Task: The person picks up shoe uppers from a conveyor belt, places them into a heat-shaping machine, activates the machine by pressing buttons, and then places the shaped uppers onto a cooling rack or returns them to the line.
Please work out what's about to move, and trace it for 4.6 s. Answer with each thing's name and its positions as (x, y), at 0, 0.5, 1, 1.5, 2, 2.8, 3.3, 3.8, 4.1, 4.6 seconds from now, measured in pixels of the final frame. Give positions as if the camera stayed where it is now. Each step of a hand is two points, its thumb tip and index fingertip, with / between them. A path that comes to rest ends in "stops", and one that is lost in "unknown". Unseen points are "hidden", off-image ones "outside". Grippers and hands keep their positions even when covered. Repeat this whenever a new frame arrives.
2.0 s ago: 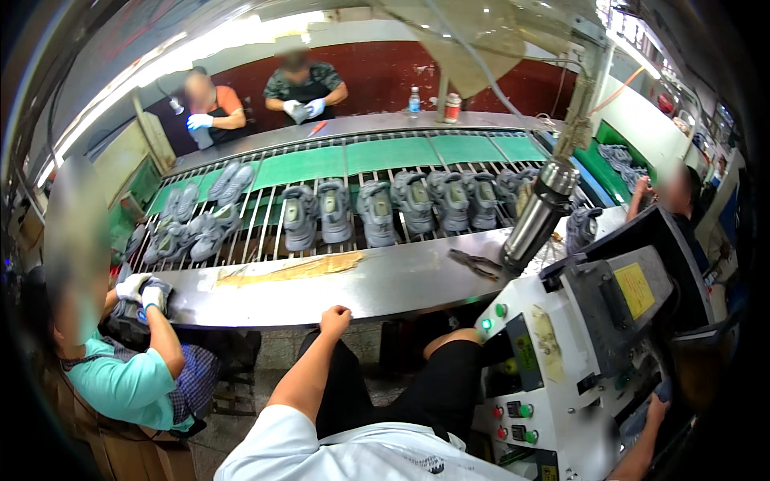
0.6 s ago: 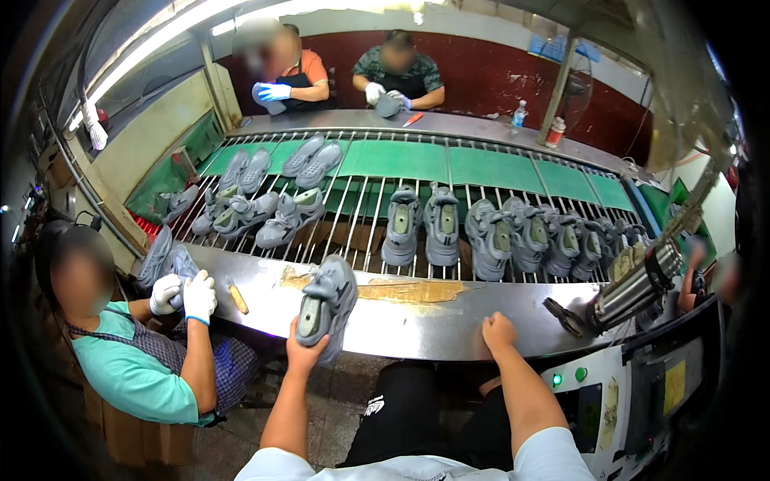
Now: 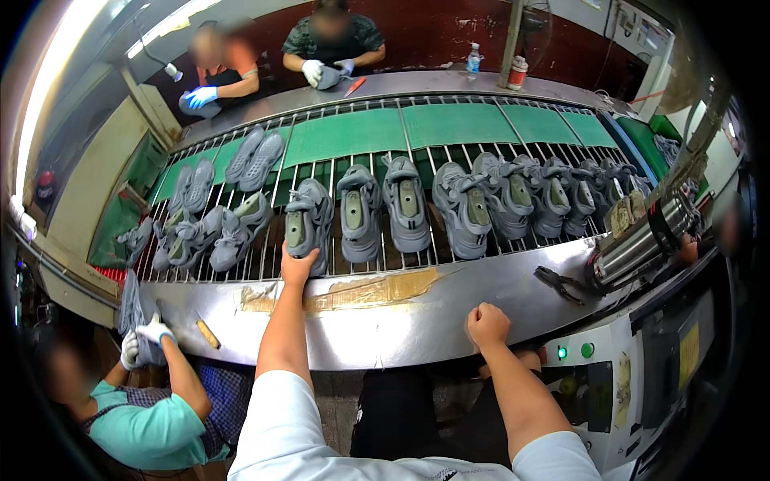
gray sneaker on green last: (309, 224) (333, 216) stops
gray sneaker on green last: (147, 331) (147, 331) (147, 331) (270, 238) (264, 281) (598, 479) hidden hidden hidden hidden
left hand: (314, 249)/(289, 236) (332, 297)/(315, 284) (329, 301)/(312, 283) (269, 261)/(271, 226) (251, 289)/(240, 263) (530, 419)/(528, 423) (423, 390)/(419, 391) (439, 392)/(437, 393) (493, 402)/(490, 403) (556, 473)/(555, 470)
right hand: (476, 310)/(481, 316) (472, 308)/(476, 315) (471, 307)/(476, 313) (468, 313)/(472, 318) (464, 311)/(468, 315) outside/(590, 444) unknown

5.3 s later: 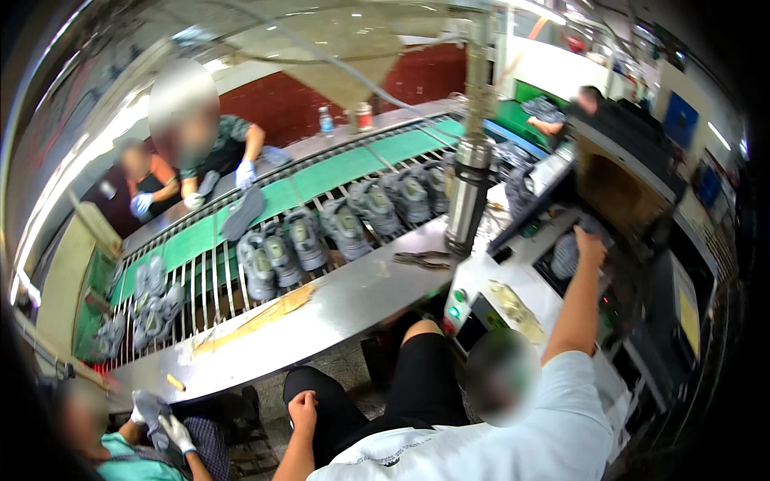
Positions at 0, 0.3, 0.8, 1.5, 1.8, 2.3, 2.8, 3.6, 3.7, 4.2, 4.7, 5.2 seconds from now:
gray sneaker on green last: (575, 249) (565, 250) (556, 275) (221, 347) (215, 306) (216, 286) (228, 278) stops
left hand: (311, 392)/(317, 393) (311, 397)/(316, 397) (373, 378)/(373, 367) (241, 364)/(224, 363) (229, 317)/(211, 321) (232, 313)/(214, 311) (260, 336)/(246, 328) (248, 349)/(241, 343) stops
right hand: (577, 231)/(598, 236) (575, 230)/(602, 241) (559, 294)/(570, 280) (400, 353)/(396, 337) (474, 382)/(473, 377) unknown

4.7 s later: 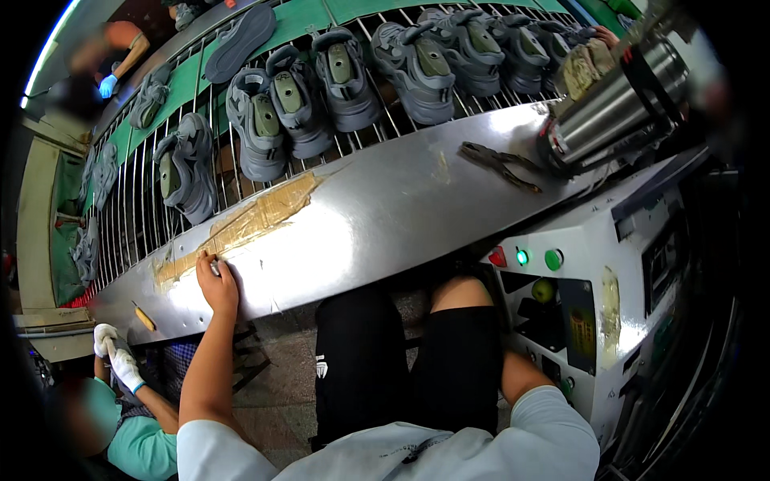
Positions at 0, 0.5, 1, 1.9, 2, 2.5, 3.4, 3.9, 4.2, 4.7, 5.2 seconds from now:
gray sneaker on green last: (239, 43) (239, 43) (239, 43) (239, 43) (239, 43) (239, 43) (239, 43) (261, 37) (252, 54) (215, 210) (574, 373)
left hand: (219, 262)/(213, 257) (221, 267)/(213, 260) (219, 275)/(210, 270) (222, 253)/(214, 248) (236, 251)/(225, 249) (249, 261)/(235, 261) (238, 71)/(226, 58) (260, 50)/(264, 30) (250, 44)/(243, 34) (169, 275)/(193, 231) (428, 333)/(437, 322)

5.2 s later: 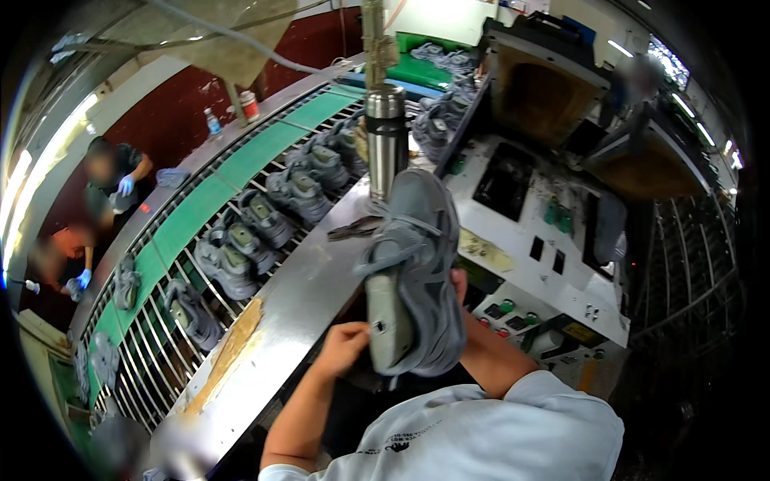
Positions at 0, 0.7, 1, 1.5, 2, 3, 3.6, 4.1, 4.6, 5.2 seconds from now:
gray sneaker on green last: (609, 228) (609, 228) (609, 228) (609, 228) (609, 228) (609, 228) (614, 228) (645, 260) (403, 304) (198, 385)
gray sneaker on green last: (415, 274) (520, 171) stops
left hand: (362, 336)/(368, 331) (254, 367)/(255, 370) (255, 366)/(256, 369) (270, 337)/(266, 340) (260, 260)/(250, 250) (263, 315)/(248, 300) (272, 356)/(266, 350) (304, 358)/(292, 349) (376, 377)/(369, 340) (225, 409)/(203, 408)
right hand: (449, 271)/(408, 255) (518, 152)/(539, 148) (515, 159)/(537, 157) (409, 255)/(391, 232) (408, 241)/(407, 239) (414, 250)/(411, 243) (607, 227)/(628, 216) (623, 276)/(649, 279) (447, 359)/(421, 323) (299, 325)/(297, 318)

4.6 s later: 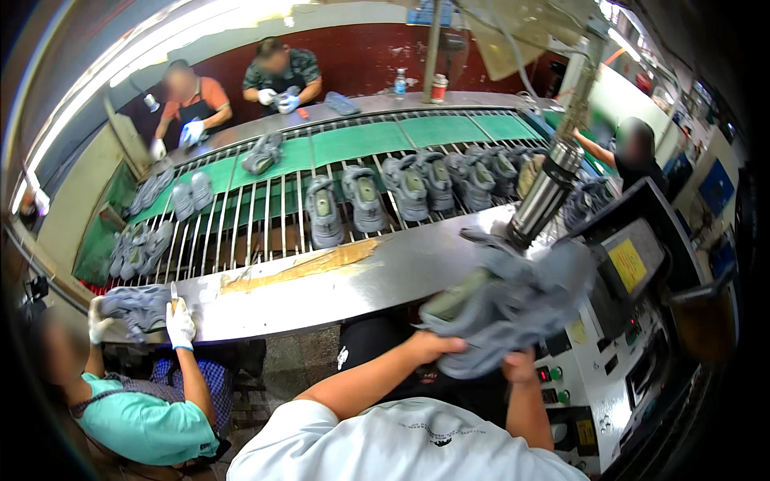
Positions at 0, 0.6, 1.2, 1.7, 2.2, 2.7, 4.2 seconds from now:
gray sneaker on green last: (511, 304) (278, 270) (269, 215) (283, 216) stops
gray sneaker on green last: (322, 212) (322, 212) (322, 212) (328, 204) (337, 207) stops
gray sneaker on green last: hidden (223, 165) (223, 165) (223, 165) (223, 165) (223, 165) (395, 316)
left hand: (459, 345)/(465, 318) (285, 302)/(264, 289) (274, 234)/(255, 227) (341, 229)/(311, 220) (322, 223)/(318, 217) (237, 197)/(217, 201) (334, 325)/(348, 323)
right hand: (509, 367)/(509, 329) (401, 280)/(403, 274) (400, 283)/(404, 281) (400, 282)/(404, 282) (398, 281)/(401, 279) (306, 273)/(312, 274) (446, 286)/(428, 296)

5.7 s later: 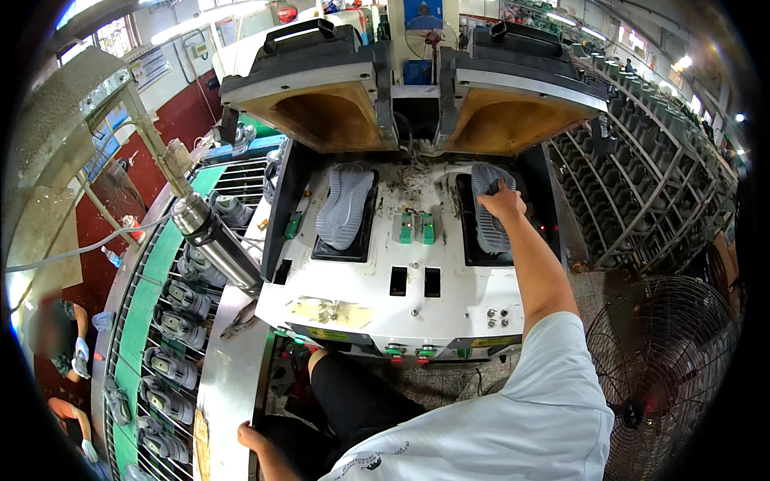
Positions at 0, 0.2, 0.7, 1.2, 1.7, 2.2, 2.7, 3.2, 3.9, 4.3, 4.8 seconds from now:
gray sneaker on green last: (344, 207) (344, 207) (344, 207) (342, 201) (379, 186) (309, 261) outside outside outside outside outside
gray sneaker on green last: (161, 462) (161, 462) (161, 462) (161, 462) (161, 462) (161, 462) (161, 462) (161, 462) (162, 457) (132, 451) (206, 449)
left hand: (243, 425)/(247, 421) (306, 386)/(313, 384) (435, 363)/(434, 361) unknown
right hand: (482, 202)/(503, 180) (490, 221)/(509, 201) (546, 345)/(543, 350) (331, 224)/(347, 197) (362, 176)/(397, 156) (330, 295)/(321, 283) outside (176, 463)/(178, 448) (154, 451)/(160, 427) (130, 442)/(118, 418) (226, 439)/(200, 411)

